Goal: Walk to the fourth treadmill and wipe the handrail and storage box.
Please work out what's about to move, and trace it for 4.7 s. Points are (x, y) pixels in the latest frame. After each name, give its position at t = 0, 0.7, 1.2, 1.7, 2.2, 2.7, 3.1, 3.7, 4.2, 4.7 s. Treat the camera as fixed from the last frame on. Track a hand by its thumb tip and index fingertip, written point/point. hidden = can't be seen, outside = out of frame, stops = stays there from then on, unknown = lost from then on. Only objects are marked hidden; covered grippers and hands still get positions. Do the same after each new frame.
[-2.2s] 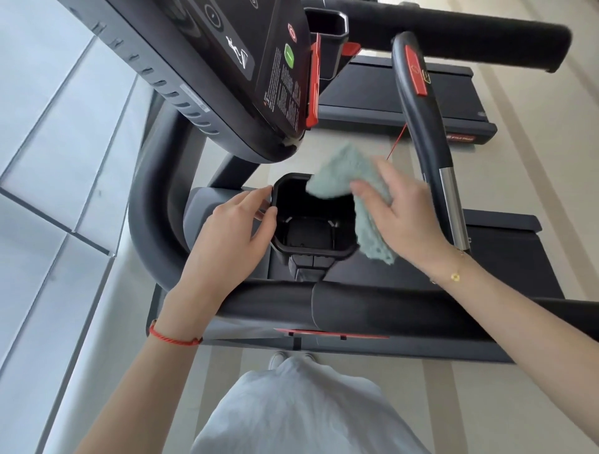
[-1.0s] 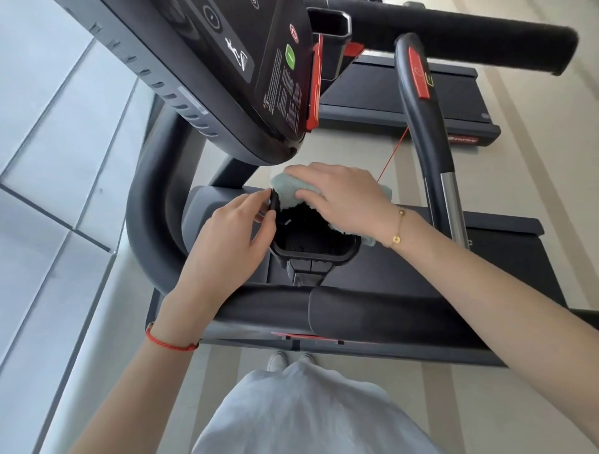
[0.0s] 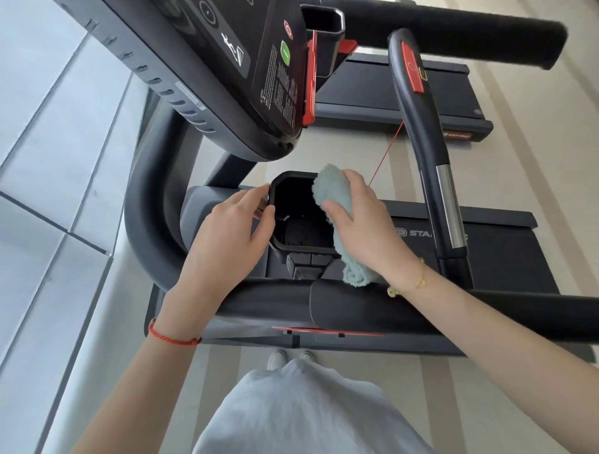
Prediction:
light green cleaning rag: (340, 217) (306, 202) (299, 195) (331, 199) (335, 214) (330, 200) (308, 193) (314, 250) (316, 248) (308, 185)
left hand: (270, 205)/(270, 183) (269, 217)/(266, 202) (271, 228)/(262, 208) (274, 211)/(267, 184) (276, 211)/(268, 182) (277, 210)/(270, 183) (277, 211)/(270, 183) (270, 209)/(268, 180) (267, 208)/(267, 180) (270, 208)/(274, 187)
right hand: (327, 197)/(337, 169) (286, 194)/(264, 187) (292, 191)/(259, 171) (326, 192)/(314, 167) (327, 205)/(337, 173) (321, 189)/(323, 166) (308, 187)/(294, 163) (284, 257)/(298, 246) (288, 261)/(314, 255) (302, 180)/(304, 156)

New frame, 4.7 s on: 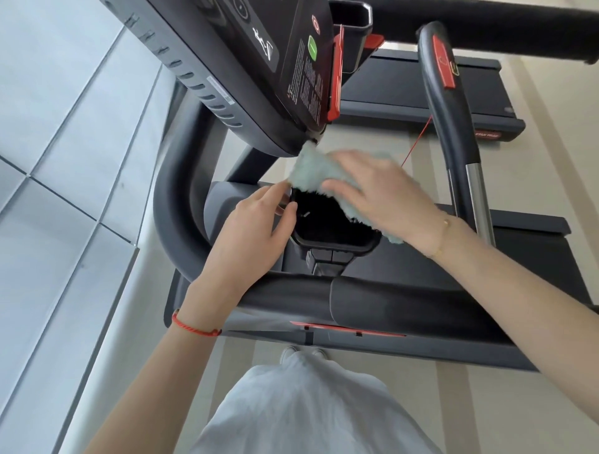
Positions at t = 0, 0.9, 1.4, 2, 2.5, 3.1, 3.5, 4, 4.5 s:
light green cleaning rag: (332, 181) (355, 206) (350, 201) (322, 198) (340, 193) (346, 196) (355, 212) (405, 255) outside
left hand: (293, 203)/(298, 182) (291, 201)/(293, 174) (292, 202)/(293, 176) (293, 212)/(285, 195) (296, 205)/(290, 177) (298, 205)/(292, 179) (299, 207)/(295, 179) (331, 240)/(341, 213) (457, 378)/(483, 363)
right hand: (326, 176)/(328, 152) (351, 193)/(361, 165) (346, 189)/(343, 157) (312, 188)/(295, 180) (327, 170)/(317, 169) (338, 179)/(333, 171) (349, 206)/(357, 160) (404, 249)/(408, 218) outside/(544, 439)

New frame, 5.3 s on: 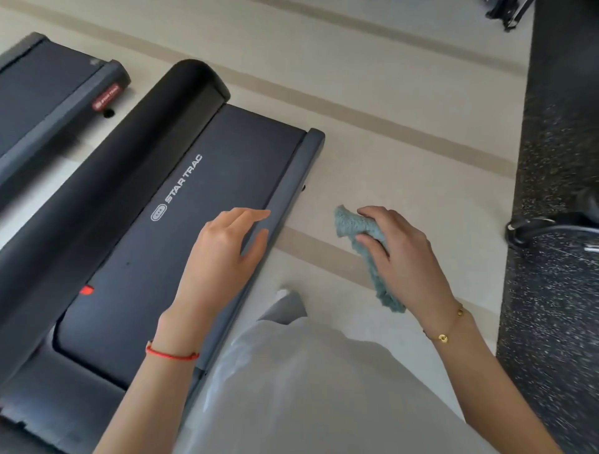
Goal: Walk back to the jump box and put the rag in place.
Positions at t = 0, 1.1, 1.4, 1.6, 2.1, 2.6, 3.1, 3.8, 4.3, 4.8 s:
light green cleaning rag: (367, 245) (409, 6) outside outside outside outside outside outside outside outside
left hand: (262, 232)/(266, 213) outside outside outside outside outside outside outside outside outside
right hand: (360, 234)/(360, 214) outside outside outside outside outside outside outside outside outside

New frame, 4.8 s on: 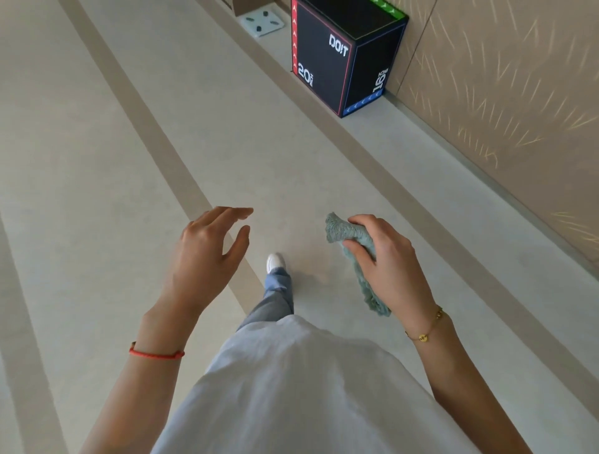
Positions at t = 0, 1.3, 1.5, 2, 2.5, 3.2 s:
light green cleaning rag: (355, 251) outside outside outside outside (362, 4)
left hand: (243, 227)/(249, 213) outside outside outside outside outside
right hand: (347, 241)/(350, 226) outside outside outside outside (358, 5)/(366, 5)

